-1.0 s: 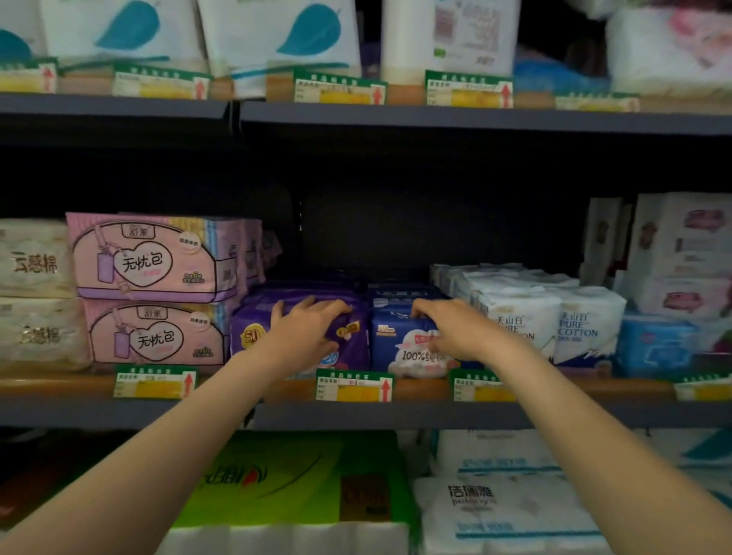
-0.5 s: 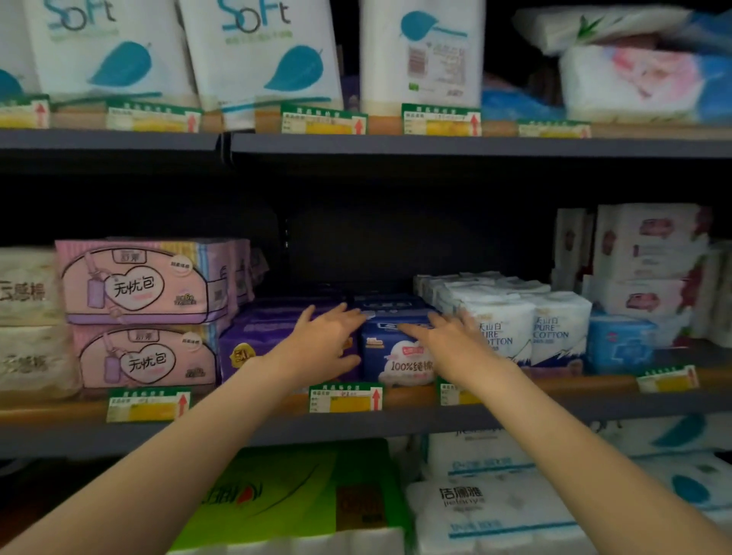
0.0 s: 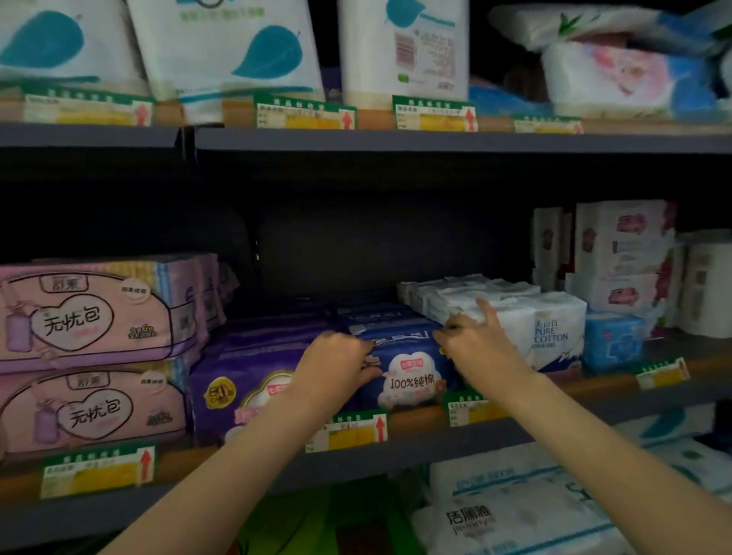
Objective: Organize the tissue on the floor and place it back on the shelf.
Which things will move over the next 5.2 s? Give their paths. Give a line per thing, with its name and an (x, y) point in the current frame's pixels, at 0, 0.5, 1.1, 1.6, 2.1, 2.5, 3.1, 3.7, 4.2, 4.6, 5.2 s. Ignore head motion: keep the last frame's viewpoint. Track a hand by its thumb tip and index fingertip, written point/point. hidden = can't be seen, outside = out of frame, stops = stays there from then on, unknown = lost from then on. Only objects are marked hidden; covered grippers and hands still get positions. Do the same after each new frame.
white Pure Cotton pad pack: (509, 335) (509, 335) (509, 335) (509, 335) (506, 341) (490, 346) (501, 341) (495, 347) stops
white Pure Cotton pad pack: (557, 333) (557, 333) (557, 333) (557, 333) (555, 334) (547, 335) (541, 334) (538, 337) (545, 339) (540, 340) (548, 337)
small light blue pack: (614, 341) (614, 341) (614, 341) (614, 341) (614, 341) (614, 341) (614, 341) (597, 343) (576, 342) (590, 341) (593, 351)
left hand: (384, 357)/(377, 333) (381, 387)/(383, 329) (328, 411)/(342, 320) (480, 349)/(460, 288) (506, 364)/(480, 295) (483, 358)/(464, 295) (521, 363)/(516, 286) (512, 363)/(506, 290) (578, 350)/(560, 284) (565, 348)/(558, 288) (629, 292)/(613, 267)
right hand: (461, 348)/(435, 331) (403, 402)/(379, 328) (386, 389)/(368, 328) (559, 312)/(534, 283) (557, 352)/(529, 288) (540, 356)/(512, 294) (542, 356)/(511, 292) (581, 310)/(561, 305) (581, 359)/(555, 306) (590, 341)/(572, 289) (641, 268)/(654, 228)

